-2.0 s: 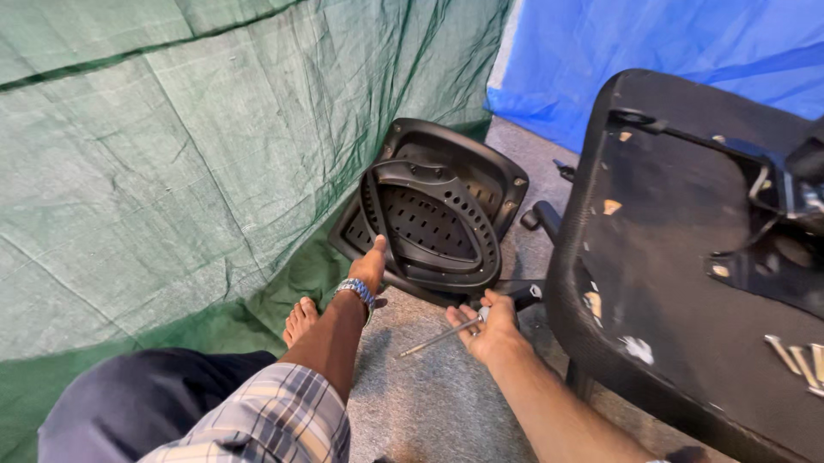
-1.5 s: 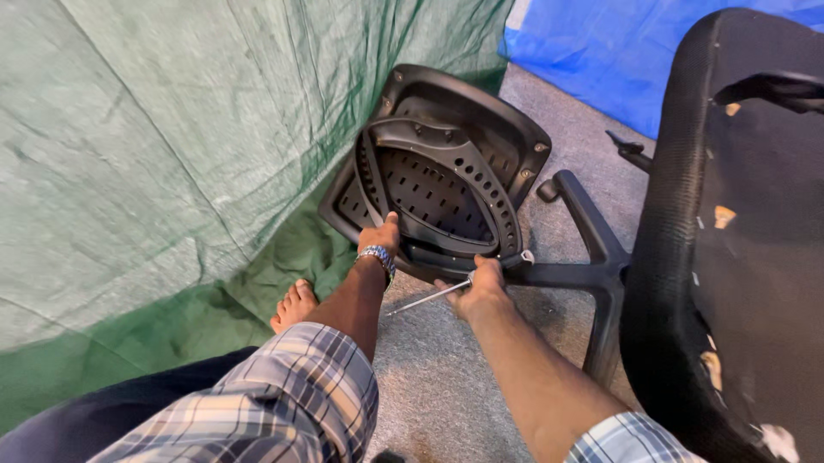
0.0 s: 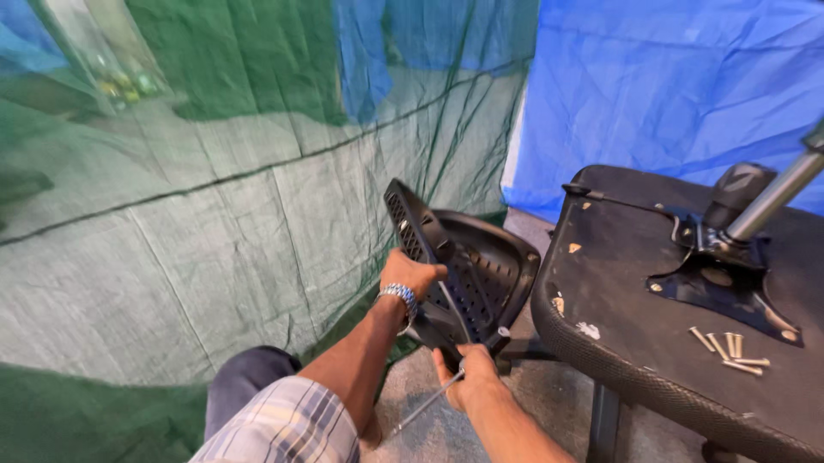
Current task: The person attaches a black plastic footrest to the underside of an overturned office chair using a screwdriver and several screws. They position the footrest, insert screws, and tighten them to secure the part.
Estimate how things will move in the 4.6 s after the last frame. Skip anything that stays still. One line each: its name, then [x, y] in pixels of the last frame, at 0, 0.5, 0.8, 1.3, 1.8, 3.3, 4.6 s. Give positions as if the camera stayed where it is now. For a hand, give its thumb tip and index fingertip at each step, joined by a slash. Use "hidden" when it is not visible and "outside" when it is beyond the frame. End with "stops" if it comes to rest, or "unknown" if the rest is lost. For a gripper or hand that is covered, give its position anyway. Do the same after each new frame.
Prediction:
black plastic chair armrest with lattice mounting bar: [431, 255] [378, 312] [384, 348] [392, 337] [466, 339] [552, 251] [559, 265]
screwdriver with black and grey handle: [457, 376] [514, 389] [529, 411] [510, 383] [576, 372] [594, 245] [584, 231]
black office chair seat with gas cylinder: [702, 296] [702, 296] [702, 296] [702, 296] [702, 296] [702, 296] [462, 238]
left hand: [441, 271]/[409, 260] [414, 317]/[416, 324] [461, 350]/[452, 349] [466, 335]/[455, 335] [413, 336]/[432, 343] [565, 281]/[556, 298] [532, 296]/[527, 322]
right hand: [462, 342]/[453, 351] [510, 362]/[501, 368] [530, 373]/[519, 380] [519, 353]/[499, 379] [584, 334]/[584, 326] [561, 241]/[558, 232] [556, 227]/[571, 243]

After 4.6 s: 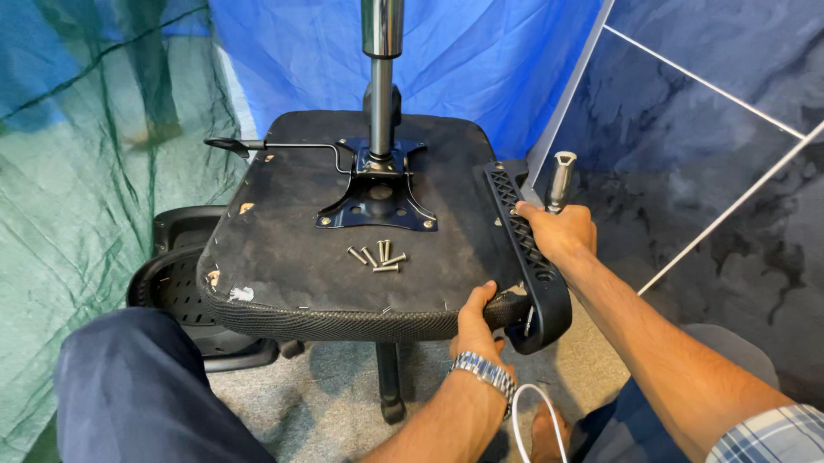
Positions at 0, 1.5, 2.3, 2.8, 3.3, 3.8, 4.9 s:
black plastic chair armrest with lattice mounting bar: [525, 251] [521, 254] [515, 257] [509, 260] [511, 259] [514, 263] [505, 267]
screwdriver with black and grey handle: [554, 212] [551, 259] [545, 263] [544, 267] [546, 270] [544, 271] [536, 271]
black office chair seat with gas cylinder: [376, 216] [399, 236] [406, 237] [402, 241] stops
left hand: [491, 287]/[488, 315] [515, 322]/[449, 328] [507, 328]/[456, 328] [486, 332]/[441, 324] [507, 326]/[425, 323] [519, 332]/[452, 338] [492, 334]/[473, 329]
right hand: [522, 208]/[540, 226] [533, 226]/[525, 232] [523, 231]/[514, 239] [522, 237]/[518, 250] [521, 247]/[517, 248] [521, 254]/[514, 241] [496, 255]/[501, 257]

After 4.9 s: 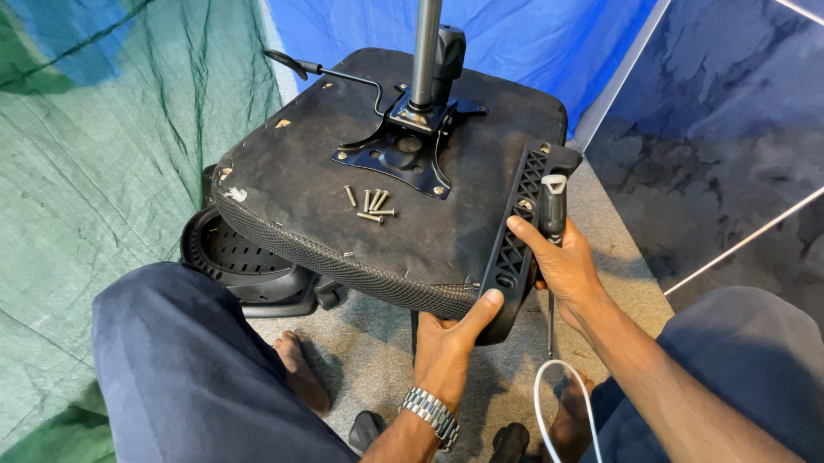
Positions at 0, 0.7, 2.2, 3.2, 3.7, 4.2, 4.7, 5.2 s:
black plastic chair armrest with lattice mounting bar: [520, 235] [525, 237] [512, 217] [517, 229] [518, 230] [516, 233] stops
screwdriver with black and grey handle: [554, 244] [558, 245] [400, 202] [565, 253] [541, 255] [553, 259] [596, 150] [597, 130]
left hand: [493, 299]/[478, 294] [507, 295]/[479, 283] [491, 288]/[424, 290] [483, 291]/[444, 292] [481, 291]/[440, 293] [481, 286]/[397, 295] [489, 294]/[444, 259] [569, 185]/[568, 143]
right hand: [512, 222]/[519, 226] [525, 224]/[526, 224] [387, 219]/[397, 210] [525, 262]/[518, 268] [507, 278]/[510, 279] [520, 261]/[515, 258] [568, 157]/[579, 133] [593, 117]/outside

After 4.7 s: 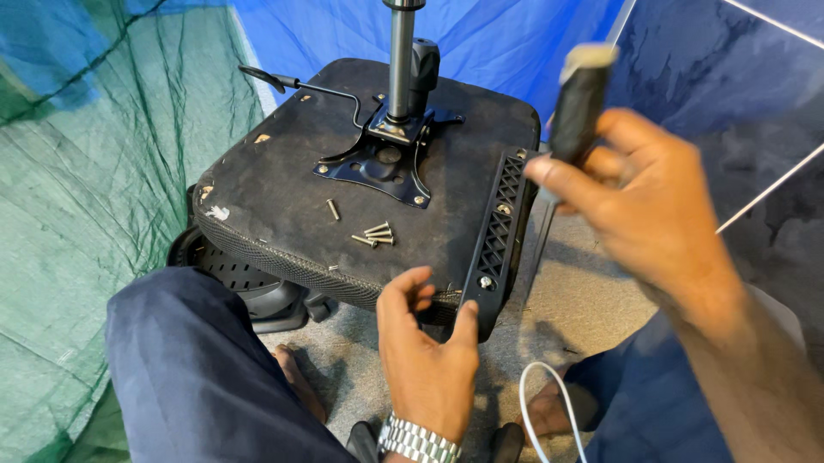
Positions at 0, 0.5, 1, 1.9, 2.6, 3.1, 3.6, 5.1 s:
screwdriver with black and grey handle: [561, 161] [559, 144] [546, 154] [545, 161] [548, 164] [548, 164] [549, 163] [549, 156]
left hand: [472, 306]/[425, 274] [538, 197]/[535, 156] [521, 195]/[514, 166] [521, 202]/[515, 172] [529, 205]/[519, 175] [525, 204]/[518, 174] [526, 204]/[519, 175] [550, 164]/[513, 107]
right hand: [536, 169]/[544, 145] [554, 132]/outside [535, 145]/[625, 14] [535, 162]/[628, 39] [543, 164]/[638, 45] [541, 161]/[636, 40] [543, 161]/[640, 38] [604, 75]/[638, 47]

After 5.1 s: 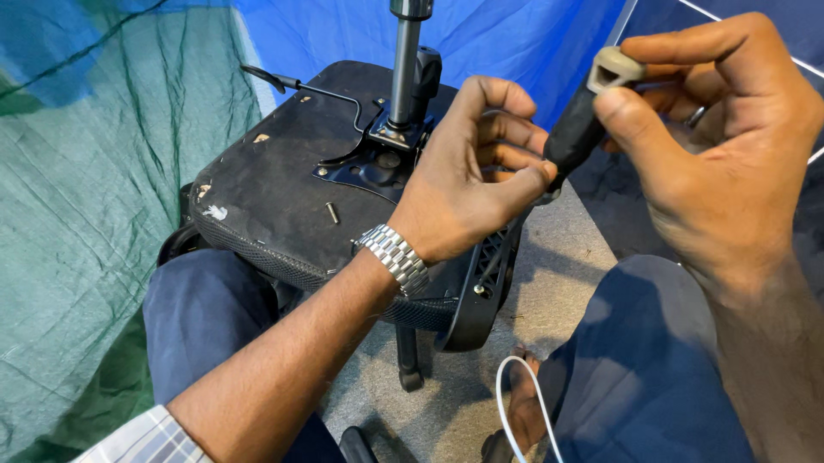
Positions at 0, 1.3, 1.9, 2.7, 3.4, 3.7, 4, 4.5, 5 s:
screwdriver with black and grey handle: [556, 167] [563, 165] [563, 176] [558, 179] [553, 181] [557, 189] [540, 182] [544, 190] [550, 182]
left hand: [557, 175]/[523, 118] [599, 186]/[560, 94] [591, 169]/[551, 70] [571, 161]/[551, 64] [598, 179]/[563, 104] [572, 170]/[579, 125] [574, 165]/[541, 104] [581, 158]/[571, 110] [583, 184]/[536, 83]
right hand: [613, 93]/[647, 68] [598, 106]/[654, 75] [605, 102]/[641, 80] [612, 97]/[637, 78] [574, 105]/[611, 75] [596, 103]/[614, 82] [594, 98]/[600, 80] [589, 112]/[615, 93] [591, 112]/[627, 85]

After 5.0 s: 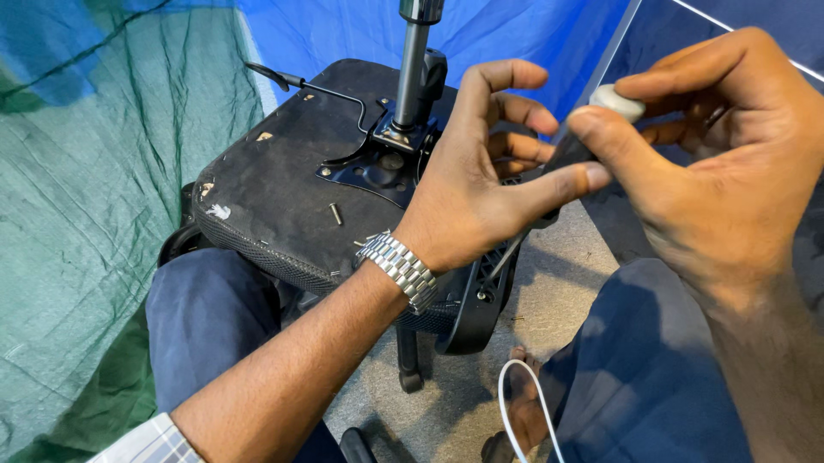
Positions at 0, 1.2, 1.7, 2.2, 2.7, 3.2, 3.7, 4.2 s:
black plastic chair armrest with lattice mounting bar: [487, 275] [487, 275] [487, 275] [487, 275] [487, 275] [489, 247] [485, 240] [483, 236]
screwdriver with black and grey handle: [556, 183] [546, 187] [556, 194] [538, 181] [460, 127] [284, 164] [258, 188] [212, 210]
black office chair seat with gas cylinder: [369, 189] [369, 189] [369, 189] [369, 189] [369, 189] [375, 189] [386, 192] [377, 198]
left hand: [590, 185]/[543, 83] [583, 183]/[548, 116] [579, 191]/[536, 103] [573, 188]/[536, 115] [474, 75]/[448, 23] [251, 88]/[279, 101] [292, 157]/[261, 146] [251, 170]/[254, 183]
right hand: [600, 112]/[637, 86] [588, 113]/[613, 95] [567, 107]/[609, 84] [557, 104]/[586, 81] [566, 168]/[567, 160] [499, 219]/[474, 245] [498, 213]/[480, 232] [499, 208]/[484, 227]

